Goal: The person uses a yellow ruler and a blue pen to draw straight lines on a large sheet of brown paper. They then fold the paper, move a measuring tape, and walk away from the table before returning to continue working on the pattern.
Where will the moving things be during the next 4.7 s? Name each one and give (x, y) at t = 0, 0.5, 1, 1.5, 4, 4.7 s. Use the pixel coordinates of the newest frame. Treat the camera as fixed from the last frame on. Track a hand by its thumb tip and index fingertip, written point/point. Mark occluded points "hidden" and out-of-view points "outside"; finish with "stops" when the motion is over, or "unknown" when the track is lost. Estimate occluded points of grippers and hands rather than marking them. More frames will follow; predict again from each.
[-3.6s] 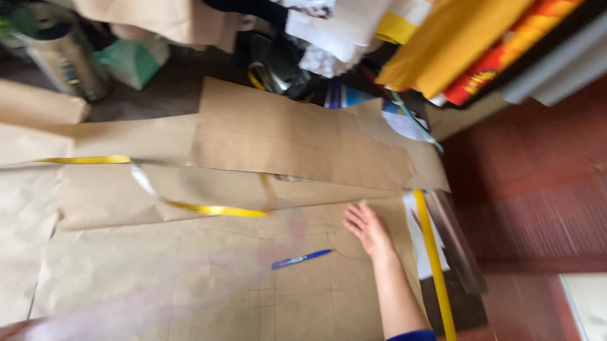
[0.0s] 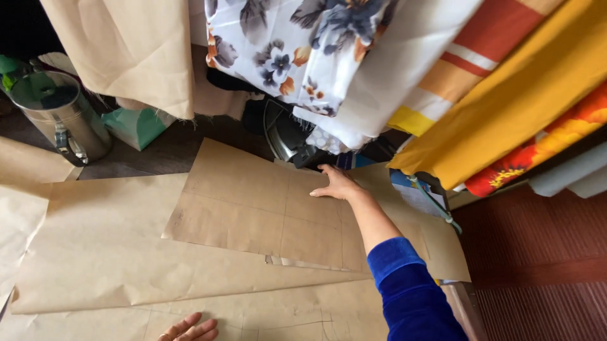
short brown paper pattern piece: (280, 210) (284, 249) (298, 257) (315, 171) (308, 162) (308, 162)
long brown paper pattern piece: (180, 256) (180, 256) (163, 209) (183, 158) (94, 197) (94, 197)
right hand: (313, 194)/(319, 167) (327, 224)/(327, 214) (420, 200)/(395, 203) (370, 152)/(360, 134) outside/(304, 315) (357, 303)/(372, 276)

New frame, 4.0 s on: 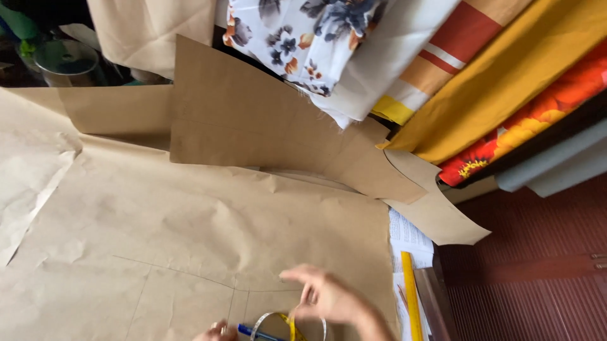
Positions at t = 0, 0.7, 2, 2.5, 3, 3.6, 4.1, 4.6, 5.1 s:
yellow ruler: (412, 298) (412, 298) (415, 321) (190, 263) outside outside outside outside outside
yellow and white measuring tape: (289, 327) (291, 306) (297, 281) (297, 281) (297, 281) (297, 281) (297, 281) (297, 281) hidden
translucent curved ruler: outside outside outside (261, 290) stops
left hand: (241, 335)/(238, 322) outside outside outside outside outside outside outside outside
right hand: (293, 309)/(284, 271) (331, 267)/(346, 246) outside outside/(228, 329) (126, 330)/(125, 304) (121, 331)/(117, 303) (119, 332)/(114, 306) (122, 329)/(111, 306) (70, 317)/(62, 298)

